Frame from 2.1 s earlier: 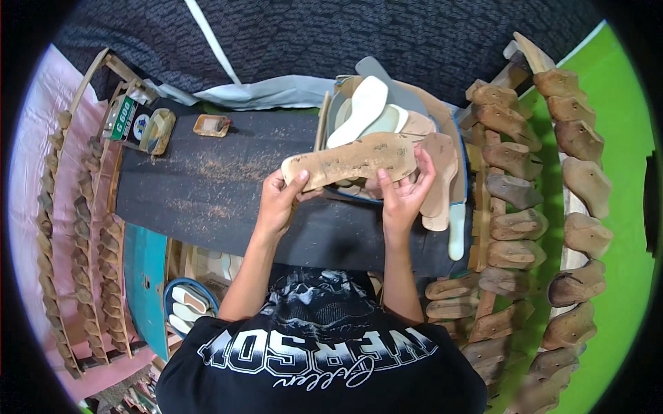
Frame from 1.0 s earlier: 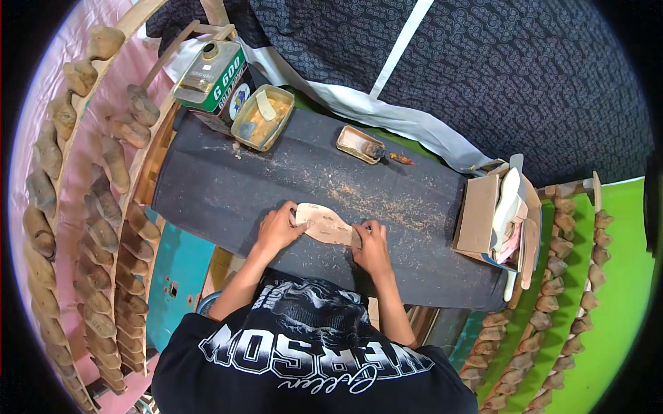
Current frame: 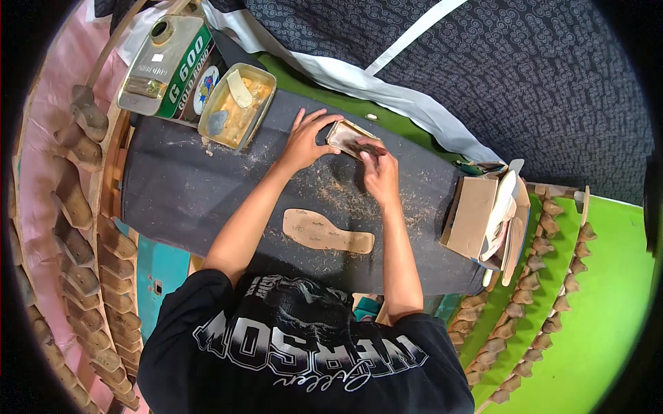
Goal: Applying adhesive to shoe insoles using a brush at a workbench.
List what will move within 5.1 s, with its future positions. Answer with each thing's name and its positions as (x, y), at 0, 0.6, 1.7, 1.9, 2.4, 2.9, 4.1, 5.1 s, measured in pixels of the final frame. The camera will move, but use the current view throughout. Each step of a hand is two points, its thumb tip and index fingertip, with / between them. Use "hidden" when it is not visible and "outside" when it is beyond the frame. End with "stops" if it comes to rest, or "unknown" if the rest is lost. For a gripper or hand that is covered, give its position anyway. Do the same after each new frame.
glue brush with red-tipped handle: (369, 148) (357, 149) (387, 192) (392, 229) (375, 252) (345, 256) (384, 248) (374, 241)
left hand: (339, 154)/(341, 117) (338, 153)/(339, 121) (337, 148)/(330, 110) (312, 193)/(310, 162) (300, 248)/(295, 217) (300, 247)/(295, 215) (289, 243)/(292, 217) (291, 244)/(293, 219)
right hand: (366, 152)/(363, 141) (360, 155)/(355, 145) (398, 189)/(396, 181) (387, 219)/(397, 212) (363, 239)/(377, 230) (332, 239)/(343, 234) (370, 233)/(378, 229) (366, 233)/(372, 228)

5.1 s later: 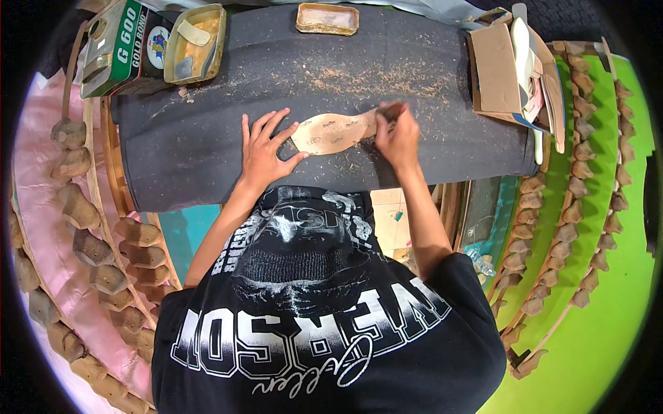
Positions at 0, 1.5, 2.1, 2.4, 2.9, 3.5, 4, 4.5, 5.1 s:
tan insole with grey reverse side: (347, 130) (356, 124) (348, 127) (320, 131) (347, 134) (347, 137) (340, 141) (345, 134) (354, 132)
glue brush with red-tipped handle: (390, 111) (315, 137) (303, 132) (336, 111) (383, 104) (378, 114) (361, 119) (368, 127) (412, 107)
left hand: (305, 156)/(297, 128) (304, 152)/(299, 124) (303, 149)/(294, 124) (310, 150)/(301, 121) (315, 157)/(306, 124) (320, 165)/(318, 129) (313, 140)/(317, 126) stops
right hand: (384, 115)/(388, 107) (314, 141)/(314, 135) (302, 142)/(301, 130) (329, 120)/(332, 108) (359, 110)/(373, 104) (356, 121)/(366, 112) (336, 131)/(344, 123) (349, 137)/(357, 135) (389, 109)/(395, 108)

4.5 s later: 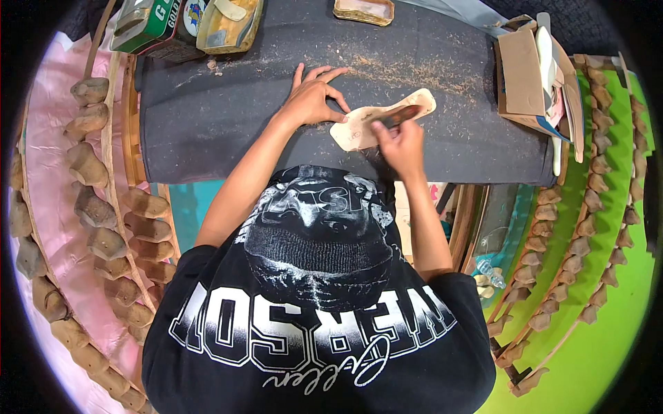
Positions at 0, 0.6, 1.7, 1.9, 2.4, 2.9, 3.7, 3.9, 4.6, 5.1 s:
tan insole with grey reverse side: (373, 121) (382, 120) (384, 112) (378, 114) (367, 119) (361, 121) (384, 115) (379, 115) (361, 117) (395, 112)
glue brush with red-tipped handle: (397, 117) (441, 103) (433, 101) (402, 108) (398, 103) (419, 101) (354, 125) (422, 93) (388, 83) (349, 116)
left hand: (341, 123)/(344, 112) (341, 122)/(342, 111) (358, 136)/(367, 102) (357, 134)/(371, 100) (343, 148)/(353, 115) (311, 150)/(320, 133) (328, 146)/(328, 131) (339, 139)/(341, 125) (342, 135)/(339, 121) (343, 135)/(336, 114)
right hand: (377, 125)/(385, 124) (418, 102)/(424, 102) (419, 97)/(426, 93) (395, 107)/(401, 102) (402, 108)/(403, 101) (415, 106)/(418, 98) (355, 128)/(357, 121) (400, 98)/(406, 95) (364, 94)/(372, 90) (355, 113)/(356, 105)

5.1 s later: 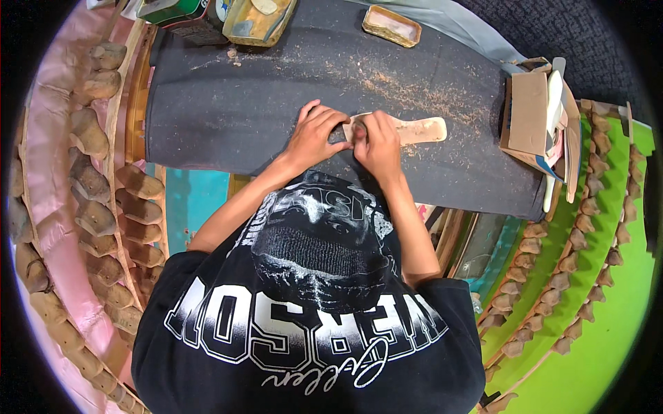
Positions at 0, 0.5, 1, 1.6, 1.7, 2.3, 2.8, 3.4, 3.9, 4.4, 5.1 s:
tan insole with grey reverse side: (404, 131) (387, 131) (395, 135) (391, 139) (389, 139) (373, 140) (387, 139) (384, 140) (381, 140) (389, 138) (368, 138)
glue brush with red-tipped handle: (359, 128) (418, 127) (453, 132) (466, 131) (431, 131) (383, 139) (438, 119) (391, 136) (412, 121) (456, 123) (375, 144)
left hand: (351, 146)/(346, 125) (351, 154)/(355, 123) (353, 159)/(359, 128) (345, 161)/(354, 134) stops
right hand: (366, 127)/(369, 120) (396, 126)/(401, 124) (431, 125)/(437, 127) (441, 125)/(449, 122) (428, 137)/(431, 126) (386, 140)/(390, 135) (422, 121)/(429, 120) (385, 135)/(391, 136) (398, 123)/(406, 123) (436, 122)/(442, 122) (379, 147)/(381, 137)

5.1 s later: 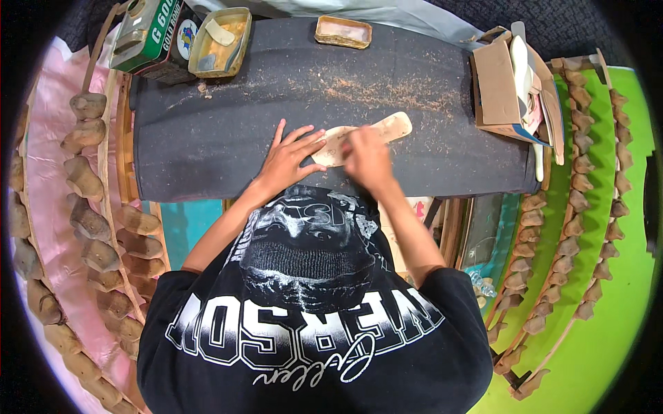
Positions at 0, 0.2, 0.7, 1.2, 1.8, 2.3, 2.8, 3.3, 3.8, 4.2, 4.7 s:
tan insole with grey reverse side: (342, 143) (371, 134) (373, 132) (340, 143) (379, 129) (376, 132) (354, 141) (359, 135) (359, 136) (359, 136) (359, 128)
glue brush with red-tipped handle: (348, 147) (339, 133) (338, 129) (364, 109) (346, 110) (348, 124) (386, 131) (355, 156) (363, 158) (358, 159) (378, 151)
left hand: (322, 171)/(324, 143) (321, 166)/(325, 136) (324, 167)/(317, 115) (325, 167)/(319, 115) (325, 167)/(319, 117) (325, 167)/(322, 122) (323, 167)/(322, 136) (322, 168)/(320, 136) (318, 159)/(321, 138) stops
right hand: (353, 149)/(352, 140) (331, 147)/(336, 139) (330, 142)/(334, 131) (341, 121)/(350, 119) (329, 123)/(341, 119) (331, 137)/(340, 129) (356, 140)/(366, 139) (339, 154)/(348, 149) (340, 155)/(351, 152) (336, 160)/(347, 156) (348, 150)/(360, 150)

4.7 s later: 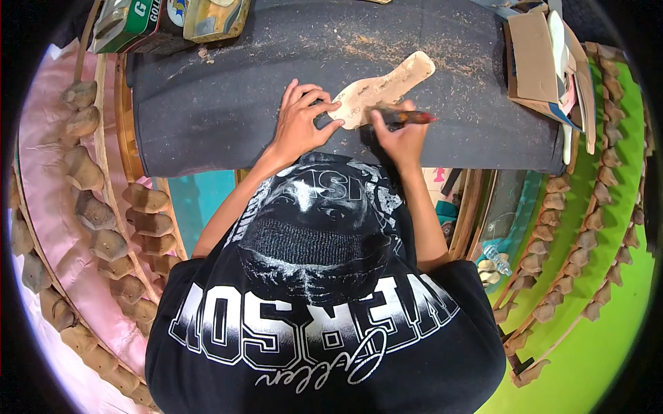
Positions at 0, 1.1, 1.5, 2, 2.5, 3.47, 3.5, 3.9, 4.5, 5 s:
tan insole with grey reverse side: (381, 91) (377, 100) (363, 104) (363, 104) (363, 104) (376, 122) (375, 123) (386, 103) (391, 199) (350, 251)
glue brush with red-tipped handle: (402, 117) (456, 23) outside outside stops
left hand: (338, 123)/(338, 106) (334, 127)/(341, 99) (331, 49)/(333, 29) (340, 25)/outside (329, 55)/(335, 27) (324, 115)/(325, 114) (326, 117)/(325, 116) (335, 105)/(331, 91) (346, 204)/(346, 193) (312, 257)/(312, 248)
right hand: (368, 115)/(382, 115) (436, 22)/(444, 19) outside outside (405, 2)/outside (420, 113)/(430, 112) (421, 115)/(432, 112) (429, 126)/(430, 111) (428, 189)/(432, 184) (393, 236)/(387, 226)

